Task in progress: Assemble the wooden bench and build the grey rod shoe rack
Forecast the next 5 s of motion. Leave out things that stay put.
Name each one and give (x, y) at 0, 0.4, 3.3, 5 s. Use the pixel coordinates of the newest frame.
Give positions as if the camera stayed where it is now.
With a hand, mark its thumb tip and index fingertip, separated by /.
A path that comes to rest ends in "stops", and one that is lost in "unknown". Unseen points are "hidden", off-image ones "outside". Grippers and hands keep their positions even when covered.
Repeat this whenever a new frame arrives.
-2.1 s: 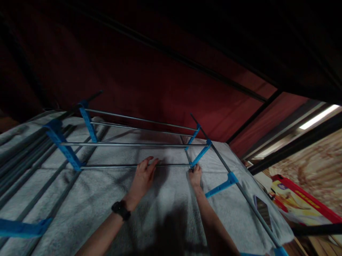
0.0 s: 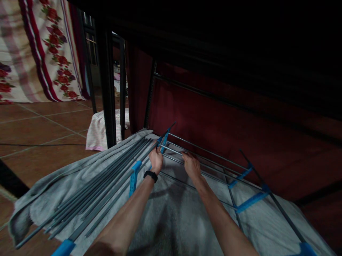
right hand: (184, 157)/(180, 153) (185, 158)/(181, 153) (258, 180)/(255, 175) (256, 179)/(254, 172)

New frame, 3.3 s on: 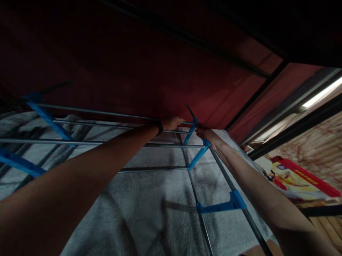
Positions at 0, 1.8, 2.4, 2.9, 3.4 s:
grey rod shoe rack frame with blue brackets: (131, 146) (135, 146) (136, 145) (127, 151) (105, 171)
right hand: (196, 130)/(194, 125) (195, 129)/(193, 122) (194, 130)/(191, 124) (201, 143)/(200, 136) (205, 155)/(204, 154)

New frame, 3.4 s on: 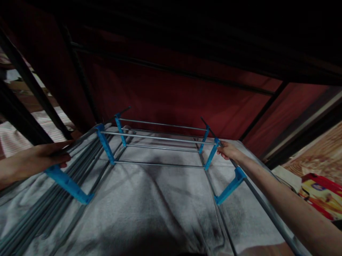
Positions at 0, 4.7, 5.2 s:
right hand: (216, 149)/(215, 147) (159, 170)/(145, 172) (148, 186)/(144, 182)

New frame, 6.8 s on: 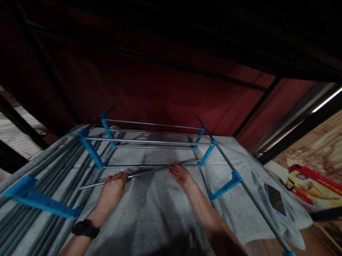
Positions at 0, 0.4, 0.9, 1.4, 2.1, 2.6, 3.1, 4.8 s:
grey metal rod: (144, 172) (143, 169) (143, 168) (143, 167) (144, 165) (143, 165) (145, 159) (153, 166)
left hand: (120, 182)/(128, 178) (122, 178)/(130, 174) (120, 176)/(128, 172) (121, 175)/(130, 170) (121, 173)/(132, 167) (136, 168)/(136, 166) (146, 162)/(149, 162) unknown
right hand: (174, 165)/(175, 165) (175, 164)/(175, 163) (175, 163)/(175, 162) (175, 163)/(175, 162) (176, 162)/(176, 161) (186, 164)/(186, 164) (204, 163)/(203, 158) (119, 163)/(112, 161)

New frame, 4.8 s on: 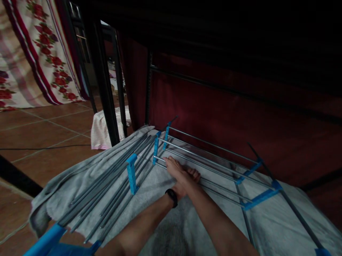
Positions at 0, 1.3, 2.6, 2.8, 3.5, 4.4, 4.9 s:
right hand: (169, 164)/(164, 160) (159, 159)/(156, 154) (160, 159)/(157, 157) (159, 159)/(157, 157) (158, 160)/(157, 158) (220, 164)/(219, 165) (222, 160)/(224, 164)

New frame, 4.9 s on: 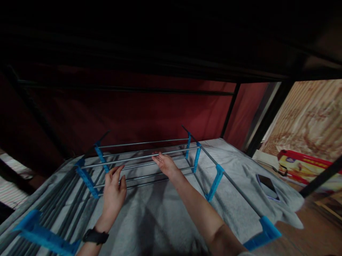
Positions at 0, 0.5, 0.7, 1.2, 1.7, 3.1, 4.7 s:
left hand: (125, 176)/(125, 165) (144, 168)/(146, 158) (149, 167)/(151, 158) (161, 179)/(165, 169) outside/(128, 240) (132, 254)/(131, 234) (133, 250)/(132, 231)
right hand: (157, 152)/(160, 155) (159, 151)/(160, 153) (160, 158)/(160, 160) (229, 193)/(221, 189) (198, 244)/(191, 234) (200, 248)/(194, 237) outside

